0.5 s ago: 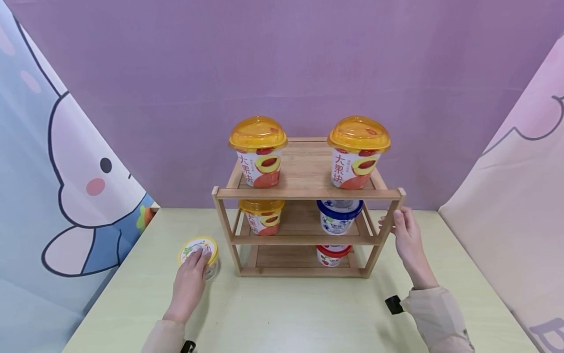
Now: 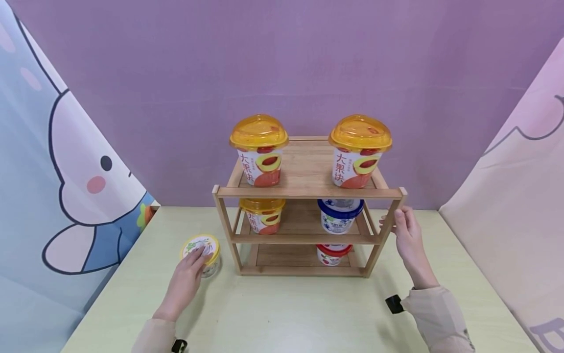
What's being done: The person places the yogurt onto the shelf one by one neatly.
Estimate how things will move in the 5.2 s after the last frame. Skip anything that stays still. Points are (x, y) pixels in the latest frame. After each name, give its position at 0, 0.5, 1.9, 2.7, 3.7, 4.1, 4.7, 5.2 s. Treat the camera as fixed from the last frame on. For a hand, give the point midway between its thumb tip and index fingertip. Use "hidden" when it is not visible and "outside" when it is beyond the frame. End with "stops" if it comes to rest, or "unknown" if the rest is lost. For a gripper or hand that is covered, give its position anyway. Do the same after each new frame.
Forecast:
white yogurt cup with yellow rim: (202, 253) (202, 253) (203, 253) (205, 254) (200, 261) (206, 263) (227, 268) (250, 271)
left hand: (205, 262) (204, 263) (204, 254) (204, 254) (202, 263) (209, 268) (231, 274) (254, 275)

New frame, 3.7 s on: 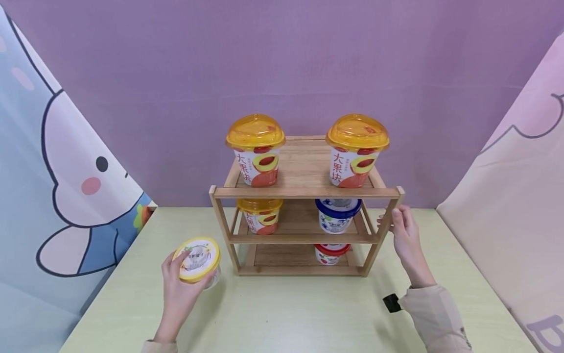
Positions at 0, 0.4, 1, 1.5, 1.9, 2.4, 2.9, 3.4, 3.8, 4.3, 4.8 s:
white yogurt cup with yellow rim: (197, 262) (203, 264) (225, 269) (247, 271) (260, 268) (266, 264) (270, 258) (273, 255) stops
left hand: (199, 264) (206, 269) (229, 274) (252, 276) (262, 272) (268, 263) (271, 253) (271, 243) stops

